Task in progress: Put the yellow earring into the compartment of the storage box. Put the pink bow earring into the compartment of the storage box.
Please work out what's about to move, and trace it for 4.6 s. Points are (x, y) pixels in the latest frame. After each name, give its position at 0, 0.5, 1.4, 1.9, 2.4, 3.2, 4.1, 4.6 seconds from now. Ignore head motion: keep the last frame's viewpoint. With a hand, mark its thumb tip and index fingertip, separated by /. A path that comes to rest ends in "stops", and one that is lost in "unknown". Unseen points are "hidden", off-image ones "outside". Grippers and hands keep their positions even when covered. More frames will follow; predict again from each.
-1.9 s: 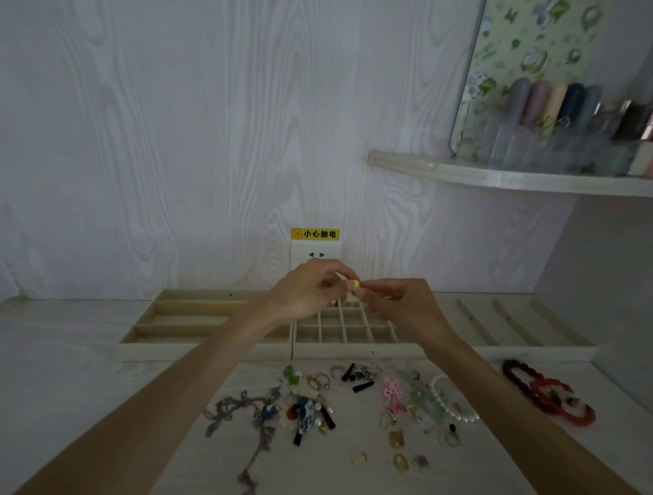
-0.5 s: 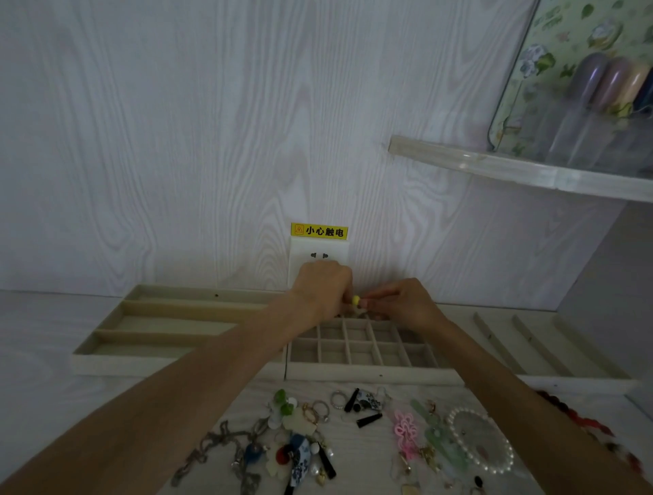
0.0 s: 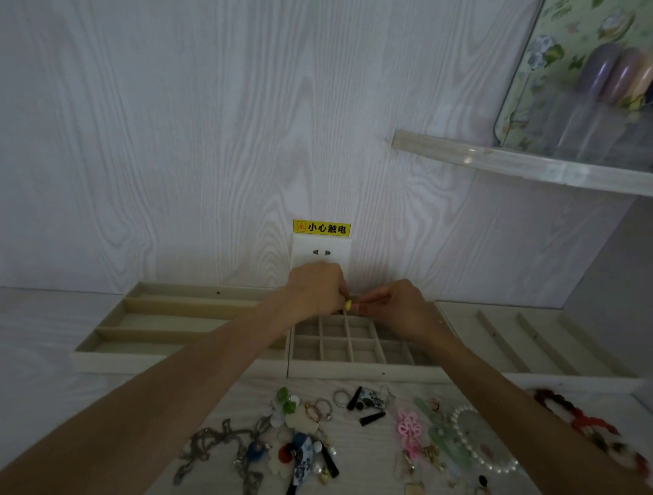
pink bow earring: (408, 425) (408, 425) (408, 425) (408, 425) (408, 425) (407, 428) (414, 369) (395, 326)
left hand: (344, 297)/(353, 294) (350, 295)/(357, 292) (343, 300)/(358, 298) (344, 302)/(360, 298) (349, 324)/(351, 321) (410, 438)/(399, 426) (405, 367)/(402, 372) (396, 319)/(391, 322)
right hand: (351, 306)/(353, 300) (354, 305)/(358, 299) (368, 304)/(356, 305) (367, 305)/(371, 306) (404, 349)/(390, 347) (404, 435)/(413, 424) (414, 382)/(414, 375) (411, 333)/(399, 314)

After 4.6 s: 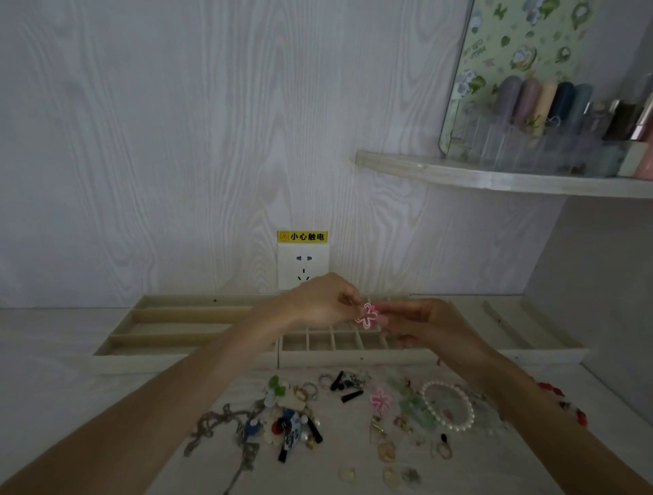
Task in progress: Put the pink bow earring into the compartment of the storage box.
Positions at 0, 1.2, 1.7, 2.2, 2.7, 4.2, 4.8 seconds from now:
pink bow earring: (367, 315) (362, 283) (359, 300) (359, 306) (361, 305) hidden hidden
pink bow earring: (380, 400) (380, 400) (380, 400) (380, 400) (380, 400) (366, 337) (357, 297)
left hand: (367, 308)/(365, 312) (362, 278)/(364, 276) (361, 295)/(358, 292) (361, 296)/(360, 290) (358, 301)/(354, 311) (367, 334)/(374, 326) (364, 294)/(357, 291)
right hand: (378, 318)/(368, 303) (365, 275)/(355, 276) (368, 296)/(375, 287) (368, 300)/(375, 295) (364, 304)/(368, 298) (388, 333)/(373, 323) (361, 294)/(366, 285)

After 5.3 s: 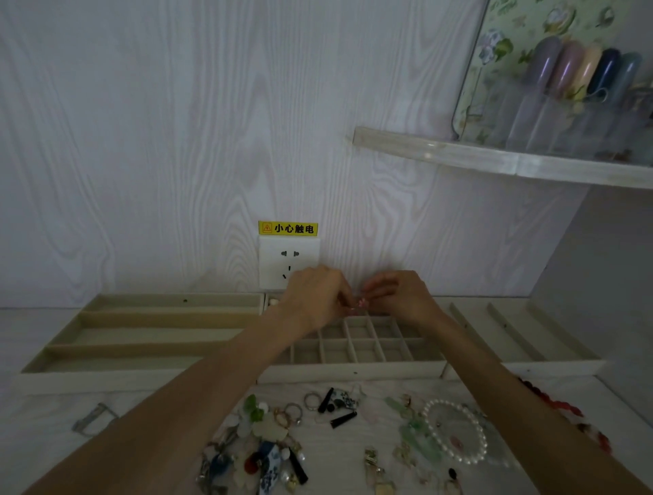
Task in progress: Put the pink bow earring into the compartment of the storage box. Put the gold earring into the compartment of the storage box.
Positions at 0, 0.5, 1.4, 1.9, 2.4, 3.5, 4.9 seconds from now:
left hand: (363, 306)/(359, 300) (341, 309)/(358, 313) (360, 302)/(357, 287) (362, 295)/(363, 286) (346, 289)/(359, 290) (341, 301)/(354, 298) (318, 319)/(325, 317)
right hand: (361, 307)/(363, 291) (373, 297)/(359, 286) (356, 297)/(374, 299) (353, 298)/(359, 301) (362, 297)/(361, 293) (357, 297)/(354, 295) (406, 345)/(386, 341)

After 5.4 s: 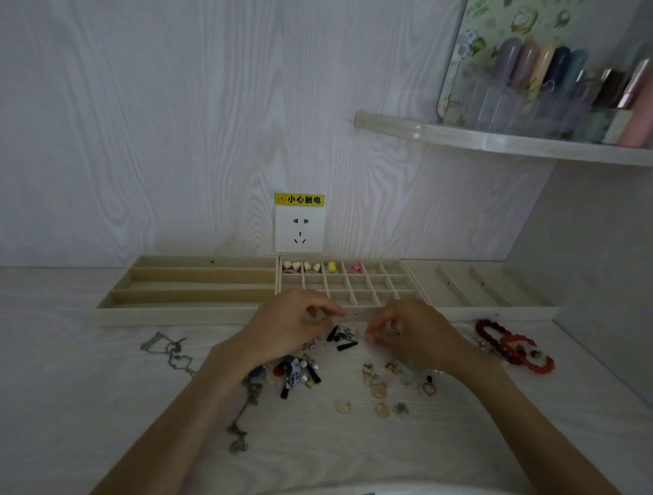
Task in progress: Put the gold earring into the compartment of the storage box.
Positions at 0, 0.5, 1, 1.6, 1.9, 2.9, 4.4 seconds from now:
gold earring with pale pink drop: hidden (360, 312) (318, 242) (291, 274) (292, 283) stops
small gold dangling earring: (368, 369) (368, 369) (368, 369) (368, 369) (368, 369) hidden (296, 274)
left hand: (338, 317)/(349, 309) (355, 314)/(364, 301) (309, 236)/(308, 234) (292, 272)/(290, 267) (290, 267)/(291, 264) (403, 394)/(403, 363) (288, 275)/(295, 270)
right hand: (364, 336)/(361, 333) (366, 310)/(366, 296) (326, 245)/(326, 245) (288, 283)/(296, 278) (310, 276)/(307, 270) (430, 361)/(422, 342) (296, 276)/(297, 271)

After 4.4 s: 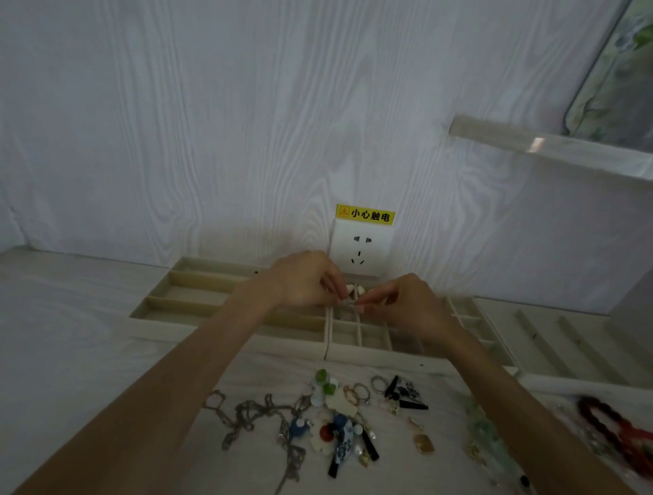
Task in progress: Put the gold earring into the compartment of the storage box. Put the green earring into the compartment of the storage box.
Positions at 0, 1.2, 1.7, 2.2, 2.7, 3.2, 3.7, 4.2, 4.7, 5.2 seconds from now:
small gold dangling earring: (350, 301) (343, 303) (344, 305) (347, 305) (346, 315) stops
pale green dangling earring: (491, 441) (491, 441) (491, 441) (491, 441) (491, 441) (491, 441) (491, 441) (490, 437) (431, 329) (375, 286)
left hand: (341, 302)/(350, 297) (338, 292)/(350, 305) (340, 287)/(342, 298) (341, 289)/(348, 298) (335, 284)/(346, 293) (397, 384)/(415, 384) (469, 424)/(485, 417) (466, 419)/(477, 422) (417, 322)/(413, 317) (368, 289)/(374, 258)
right hand: (352, 306)/(353, 299) (356, 294)/(344, 304) (358, 297)/(341, 308) (359, 291)/(352, 303) (392, 280)/(368, 291) (501, 416)/(476, 409) (492, 437)/(477, 441) (492, 468)/(482, 437) (438, 315)/(413, 331) (380, 279)/(375, 288)

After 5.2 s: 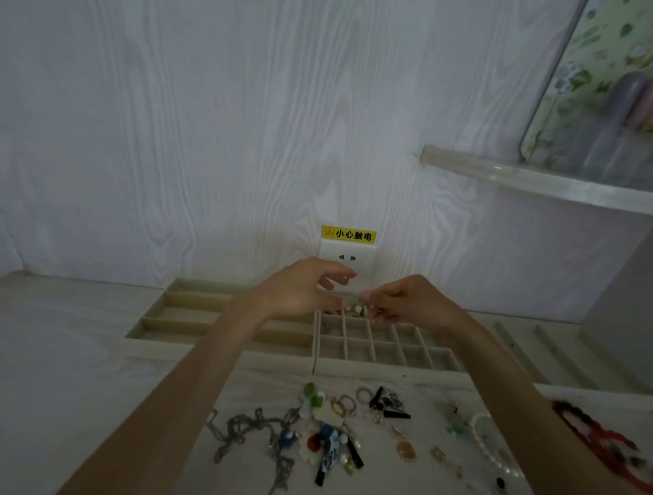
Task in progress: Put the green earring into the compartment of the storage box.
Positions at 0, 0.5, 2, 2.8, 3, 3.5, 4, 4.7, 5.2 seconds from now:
pale green dangling earring: (358, 301) (362, 311) (357, 330) (357, 330) (357, 330) (357, 330) (357, 330) hidden hidden
pale green dangling earring: (457, 424) (457, 424) (457, 424) (456, 423) (457, 414) (440, 343) (411, 325) (436, 347) (431, 343)
left hand: (352, 304)/(358, 275) (358, 308)/(362, 301) (349, 297)/(355, 298) (448, 406)/(452, 400) (457, 407)/(457, 401) (438, 333)/(436, 327) (411, 310)/(404, 313) (421, 336)/(414, 334) (414, 353)/(420, 349)
right hand: (363, 294)/(359, 303) (354, 299)/(352, 306) (397, 325)/(385, 315) (486, 429)/(458, 423) (488, 390)/(469, 386) (454, 341)/(418, 345) (441, 332)/(413, 329) (427, 357)/(423, 334) (444, 346)/(426, 335)

